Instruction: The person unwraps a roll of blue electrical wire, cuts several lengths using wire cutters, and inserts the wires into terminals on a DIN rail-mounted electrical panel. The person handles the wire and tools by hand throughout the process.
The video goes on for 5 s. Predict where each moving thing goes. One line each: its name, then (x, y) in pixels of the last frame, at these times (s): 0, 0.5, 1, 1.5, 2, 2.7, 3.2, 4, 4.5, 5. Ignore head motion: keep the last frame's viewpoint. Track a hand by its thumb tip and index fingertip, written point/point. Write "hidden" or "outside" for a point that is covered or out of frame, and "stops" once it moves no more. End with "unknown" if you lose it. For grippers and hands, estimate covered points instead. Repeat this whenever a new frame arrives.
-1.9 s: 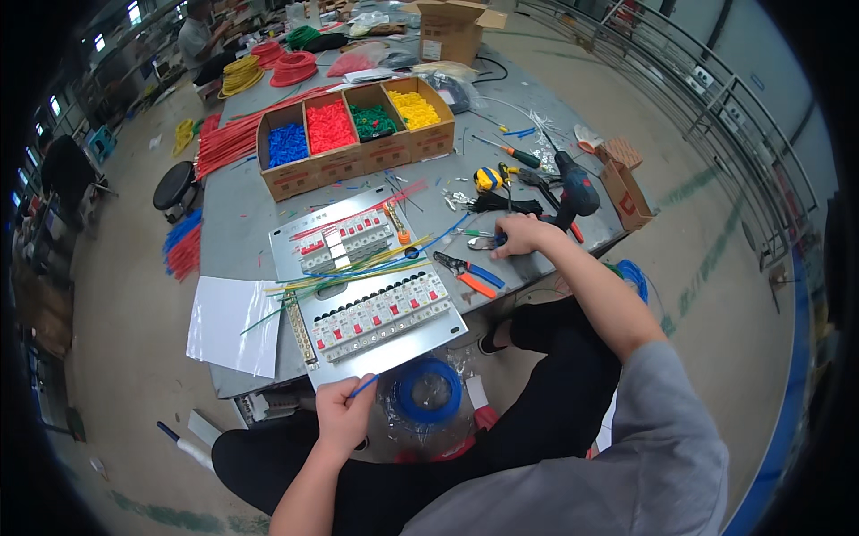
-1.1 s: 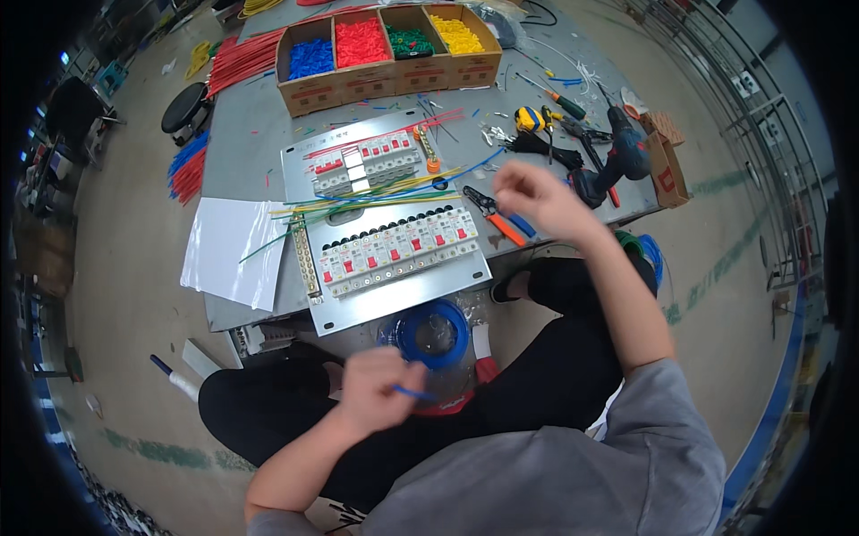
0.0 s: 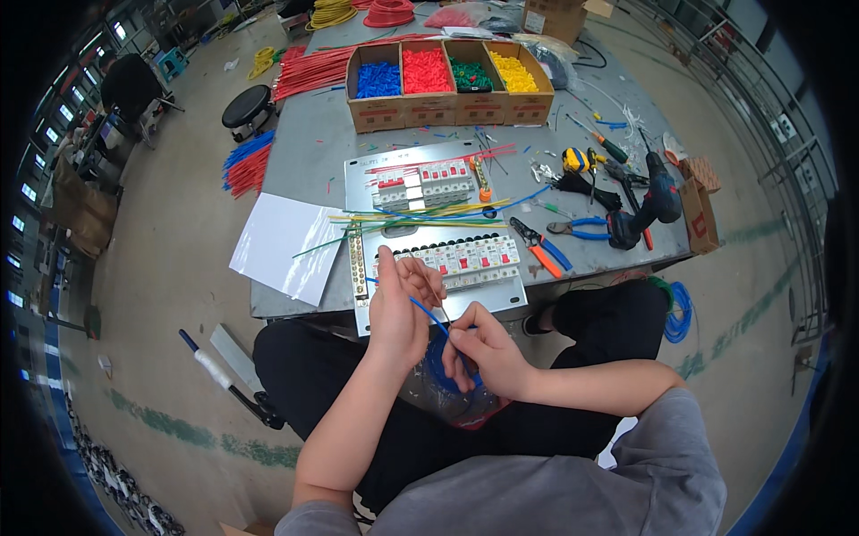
length of blue wire: (419, 306) (375, 281) (399, 293) (391, 297) (414, 309) (463, 252) (478, 211) (509, 231) (484, 299) (513, 265)
thin copper-colored rod: (446, 323) (435, 314) hidden hidden hidden hidden hidden (461, 352) (460, 353) (622, 169)
left hand: (380, 244)/(419, 272) (330, 254)/(389, 268) (340, 251)/(371, 279) (345, 257)/(369, 303) (335, 268)/(346, 304) (391, 253)/(426, 246) (464, 274)/(458, 285) (474, 303)/(471, 313) (456, 326)/(458, 328) (311, 393)/(318, 395)
right hand: (455, 330)/(457, 333) (434, 317)/(440, 319) (449, 318)/(445, 320) (443, 319)/(440, 321) (444, 313)/(433, 322) (468, 271)/(457, 280) (471, 251)/(457, 250) (495, 301)/(502, 297) (504, 292)/(507, 290) (596, 186)/(629, 174)

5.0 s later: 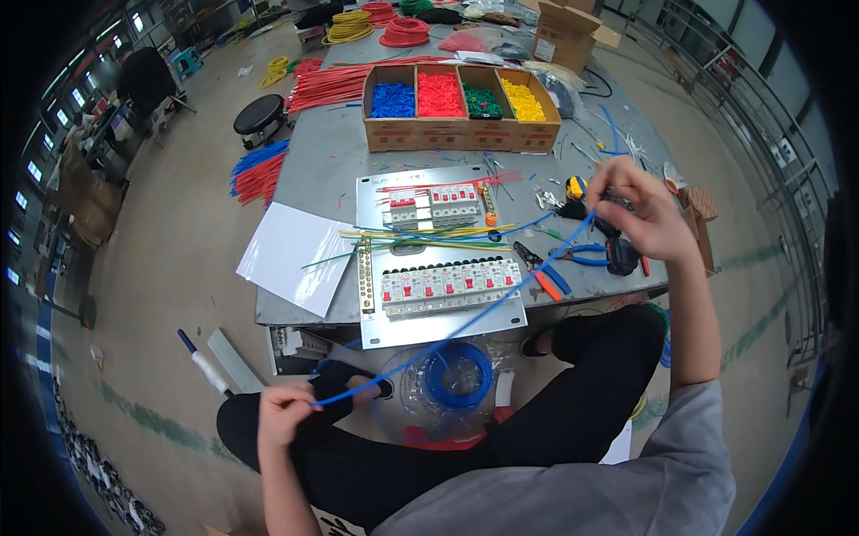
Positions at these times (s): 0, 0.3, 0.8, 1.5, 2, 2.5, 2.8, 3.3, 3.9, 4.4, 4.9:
blue-handled wire cutters: (580, 253) (580, 253) (580, 253) (580, 253) (580, 253) (580, 253) (580, 253) (580, 253) (587, 247) (569, 273) (507, 271)
length of blue wire: (517, 285) (447, 249) (459, 241) (473, 243) (468, 243) (469, 243) (484, 223) (453, 191) (455, 260) (525, 196) (545, 156)
thin copper-colored rod: (620, 198) (545, 211) (471, 225) (482, 243) (488, 256) (485, 251) hidden hidden hidden hidden hidden
left hand: (314, 401)/(320, 403) (335, 320)/(329, 335) (391, 274)/(394, 273) (409, 271)/(409, 270) (395, 277)/(401, 273) (401, 275)/(397, 277) (394, 271)/(392, 274) (379, 269)/(378, 272) (400, 305)/(399, 305) (438, 297)/(437, 297) (455, 273)/(453, 272)
right hand: (595, 213)/(626, 203) (499, 214)/(522, 209) (488, 233)/(495, 228) (500, 236)/(504, 232) (502, 235)/(508, 233) (501, 235)/(505, 233) (506, 219)/(521, 215) (564, 243)/(566, 254) (592, 260)/(593, 246) (537, 277)/(535, 271) (485, 296)/(478, 253)

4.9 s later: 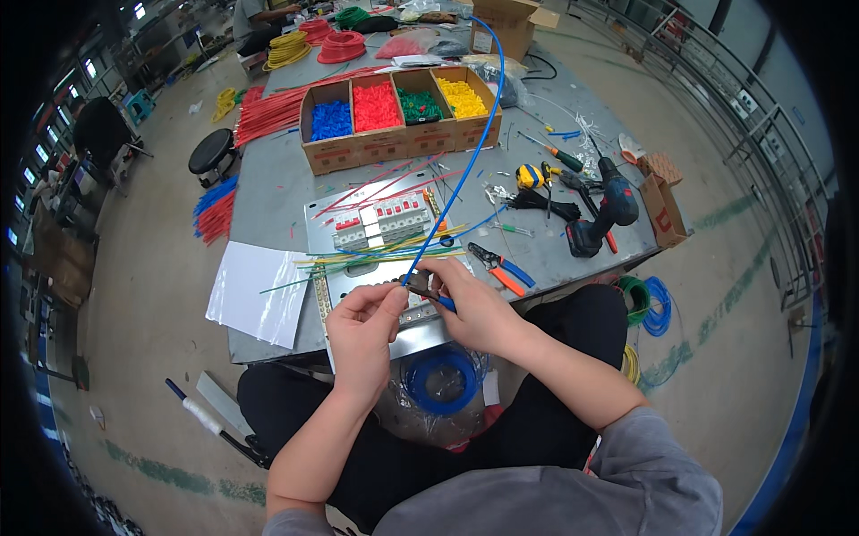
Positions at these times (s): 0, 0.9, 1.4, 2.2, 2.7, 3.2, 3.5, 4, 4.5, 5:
blue-handled wire cutters: (429, 292) (420, 317) (400, 351) (512, 216) (523, 227) stops
length of blue wire: (475, 155) (479, 192) (453, 216) stops
length of blue wire: hidden hidden (363, 349) (368, 334) (383, 316) (405, 302) (412, 308) (428, 313) (464, 289) (473, 283)
thin copper-colored rod: hidden hidden hidden hidden hidden (419, 368) (420, 363) (438, 337) (456, 311) (463, 310)
left hand: (400, 291)/(399, 289) (396, 307)/(392, 313) (355, 358)/(355, 384) (359, 347)/(365, 375) (381, 337)/(392, 345) (400, 319)/(415, 322) (409, 323)/(423, 329) (423, 332)/(437, 335) (435, 339)/(450, 340) (442, 337)/(449, 336)
right hand: (440, 307)/(425, 265) (429, 326)/(428, 298) (393, 372)/(404, 365) (524, 229)/(531, 213) (507, 243)/(516, 240) (415, 350)/(415, 355) (432, 330)/(434, 329) (427, 309)/(418, 316) (494, 239)/(480, 249) (505, 238)/(493, 243)

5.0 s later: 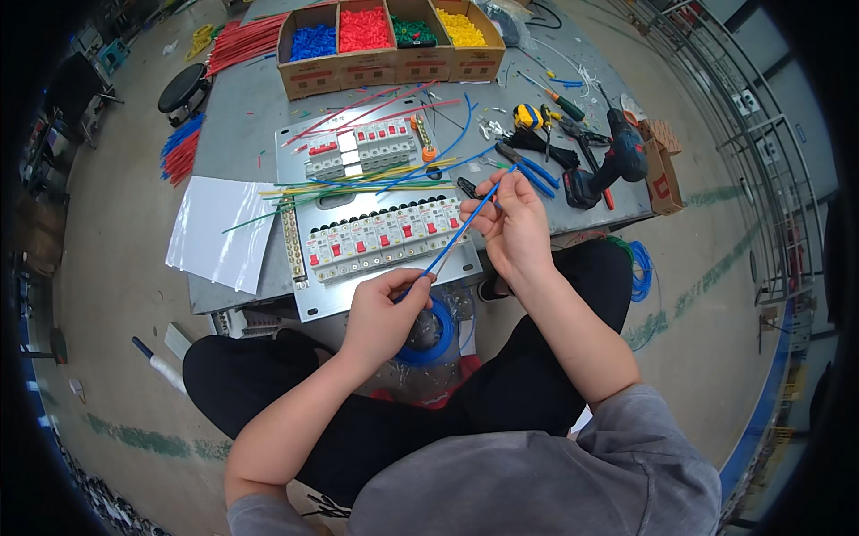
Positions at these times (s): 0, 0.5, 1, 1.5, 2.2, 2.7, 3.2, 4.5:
length of blue wire: (467, 222) (453, 224) (446, 242) (468, 238) (399, 222) (379, 182) (395, 197) (402, 194)
thin copper-colored rod: (452, 252) (531, 178) hidden hidden hidden hidden hidden hidden
left hand: (429, 282)/(435, 281) (416, 290)/(424, 285) (412, 302)/(420, 297) (417, 312)/(424, 319) (243, 339)/(249, 367) (309, 226)/(315, 227) (340, 224)/(341, 219) (351, 216)/(352, 221)
right hand: (507, 174)/(493, 178) (551, 143)/(533, 148) (486, 190)/(485, 168) (440, 307)/(428, 298) (521, 147)/(520, 139) (445, 159)/(442, 155) (447, 179)/(447, 178) (449, 176)/(448, 174)

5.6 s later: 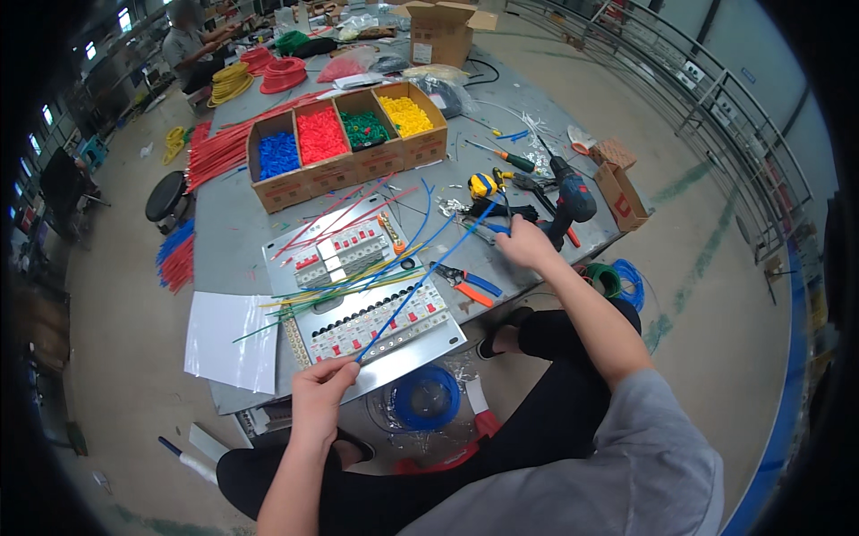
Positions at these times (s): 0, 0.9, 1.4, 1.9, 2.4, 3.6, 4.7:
blue-handled wire cutters: (494, 228) (438, 363) (396, 354) (351, 355) (494, 230) (504, 243) (504, 243)
length of blue wire: (429, 275) (493, 249) (426, 220) (330, 217) stops
long blue wire strand: hidden hidden hidden (307, 361) (360, 366) (398, 351) hidden
thin copper-colored rod: hidden hidden hidden hidden hidden (420, 334) (448, 466)
left hand: (358, 366)/(359, 359) (405, 367)/(404, 364) (362, 355)/(365, 357) (305, 367)/(320, 378) (353, 379)/(365, 387) (389, 363)/(398, 369) (507, 413)/(516, 410)
right hand: (502, 236)/(515, 228) (444, 369)/(425, 324) (403, 361)/(408, 337) (357, 366)/(378, 360) (510, 241)/(513, 232) (419, 344)/(410, 345) (432, 501)/(426, 495)

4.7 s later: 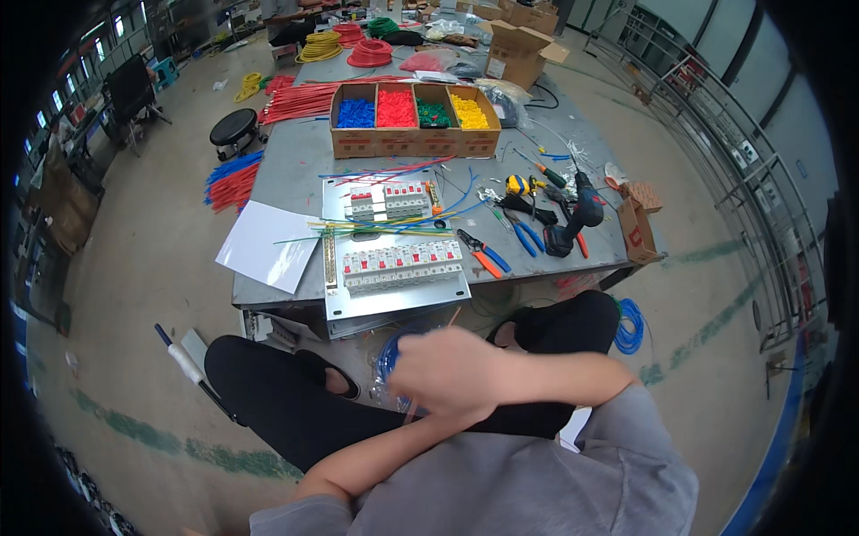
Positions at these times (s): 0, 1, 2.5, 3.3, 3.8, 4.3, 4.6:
long blue wire strand: hidden (516, 357) (620, 489) (606, 322) (630, 287) (619, 322) (636, 338)
thin copper-colored rod: (435, 359) hidden hidden hidden hidden (615, 342) (626, 380)
left hand: (492, 366)/(501, 369) (467, 419)/(450, 425) (405, 383)/(400, 376) (502, 385)/(481, 392) (567, 353)/(560, 346) (556, 382)/(562, 385) (566, 392)/(544, 414)
right hand: (410, 390)/(407, 384) (552, 278)/(537, 288) unknown

